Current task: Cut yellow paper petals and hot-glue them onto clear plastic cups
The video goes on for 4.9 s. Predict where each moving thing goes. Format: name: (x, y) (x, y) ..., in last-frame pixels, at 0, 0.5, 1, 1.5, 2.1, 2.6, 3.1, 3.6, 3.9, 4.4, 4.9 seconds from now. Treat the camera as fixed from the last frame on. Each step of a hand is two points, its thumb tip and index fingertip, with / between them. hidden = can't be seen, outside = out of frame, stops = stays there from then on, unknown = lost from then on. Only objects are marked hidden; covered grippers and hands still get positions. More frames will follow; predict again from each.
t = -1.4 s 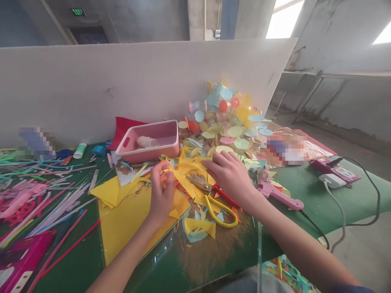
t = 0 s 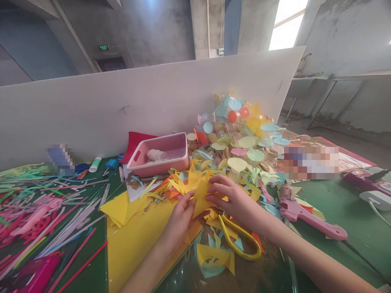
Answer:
folded yellow paper piece: (202, 198) (205, 199) (208, 201) (210, 199) (211, 196) (207, 183) (211, 185) (210, 215) (200, 200) (201, 190) (200, 191)
left hand: (199, 196)/(201, 190) (201, 200)/(202, 198) (203, 203)/(198, 216) (202, 203)/(196, 217) (206, 205)/(200, 217) (206, 200)/(206, 208) (211, 203)/(208, 208) (204, 198)/(205, 198) (194, 191)/(195, 191) stops
right hand: (208, 196)/(209, 200) (210, 193)/(213, 194) (211, 191)/(214, 197) (214, 186)/(217, 194) (216, 181)/(216, 186) (203, 200)/(198, 201) (227, 164)/(225, 187) (214, 181)/(214, 192) (217, 193)/(199, 187) (209, 200)/(202, 204) (212, 198)/(202, 201)

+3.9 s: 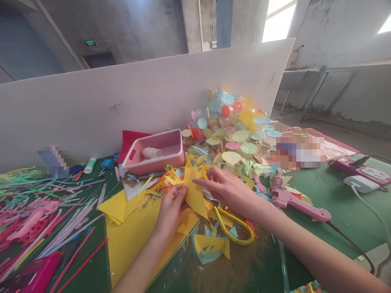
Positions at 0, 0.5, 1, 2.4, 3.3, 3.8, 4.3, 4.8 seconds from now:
folded yellow paper piece: (195, 194) (196, 184) (195, 185) (196, 184) (200, 186) (201, 186) (198, 183) (196, 184)
left hand: (189, 186)/(190, 186) (193, 188)/(191, 189) (190, 188)/(189, 188) (192, 189)/(192, 195) (197, 195)/(194, 203) (203, 197)/(198, 209) (199, 193)/(194, 207) (197, 192)/(194, 205)
right hand: (211, 186)/(194, 182) (204, 194)/(197, 197) (207, 192)/(197, 195) (201, 191)/(208, 196) (197, 189)/(213, 193) (198, 186)/(213, 192) (201, 183)/(208, 183) (202, 190)/(210, 191)

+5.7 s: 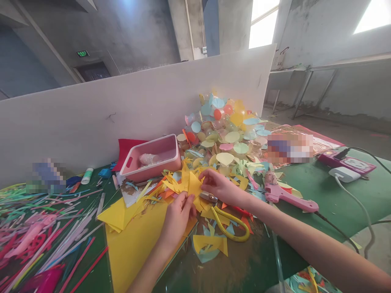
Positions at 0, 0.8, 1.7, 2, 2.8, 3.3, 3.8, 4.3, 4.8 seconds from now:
folded yellow paper piece: (194, 186) (193, 185) (198, 186) (177, 179) (150, 177) (142, 179) (159, 176) (169, 178) (166, 179)
yellow-handled scissors: (222, 216) (222, 216) (222, 216) (222, 216) (207, 190) (218, 195) (205, 198) (203, 197) (202, 199)
left hand: (194, 194)/(191, 208) (194, 196)/(191, 209) (198, 199)/(194, 208) (182, 188)/(180, 193) (158, 185)/(158, 189) (153, 185)/(153, 191) (167, 185)/(166, 188) (175, 188)/(173, 192) (175, 189)/(173, 194)
right hand: (198, 187)/(201, 181) (196, 187)/(202, 204) (201, 179)/(206, 187) (213, 196)/(222, 195) (207, 204)/(216, 191) (217, 208)/(230, 198) (202, 216)/(211, 200) (197, 212)/(206, 201) (195, 213)/(207, 204)

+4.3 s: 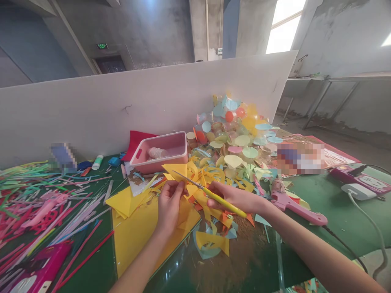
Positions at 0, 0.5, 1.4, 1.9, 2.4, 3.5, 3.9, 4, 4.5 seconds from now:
folded yellow paper piece: (177, 172) (175, 173) (183, 175) (181, 177) (184, 178) (184, 176) (179, 180) (178, 178) (191, 171)
yellow-handled scissors: (211, 194) (210, 196) (209, 195) (208, 196) (210, 196) (211, 194) (213, 194) (215, 190) (223, 187)
left hand: (183, 182)/(180, 186) (183, 183)/(180, 188) (191, 186)/(188, 191) (180, 181)/(179, 184) (183, 182)/(182, 186) (181, 184)/(180, 184) (178, 184)/(178, 187) (177, 182)/(176, 186) (203, 181)/(198, 175)
right hand: (203, 208)/(211, 199) (202, 208)/(212, 202) (200, 207)/(212, 201) (200, 208)/(212, 202) (201, 208)/(211, 201) (202, 206)/(211, 200) (203, 202)/(218, 201) (204, 195)/(218, 195) (219, 181)/(226, 183)

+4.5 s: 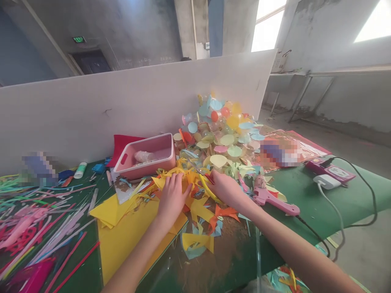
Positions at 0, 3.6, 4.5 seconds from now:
folded yellow paper piece: (177, 175) (194, 182) (191, 191)
yellow-handled scissors: (209, 189) (214, 197) (214, 197)
left hand: (190, 184)/(185, 178) (182, 181)/(180, 182) (150, 153)/(151, 153)
right hand: (205, 183)/(212, 184) (200, 165)/(197, 171) (198, 186)/(192, 180)

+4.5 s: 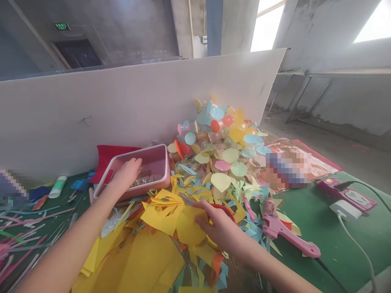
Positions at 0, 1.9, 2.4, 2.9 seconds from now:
pink hot glue gun: (287, 234) (287, 234) (281, 228) hidden
right hand: (199, 219)/(191, 209) (282, 227)/(275, 221) (283, 229)/(280, 224) unknown

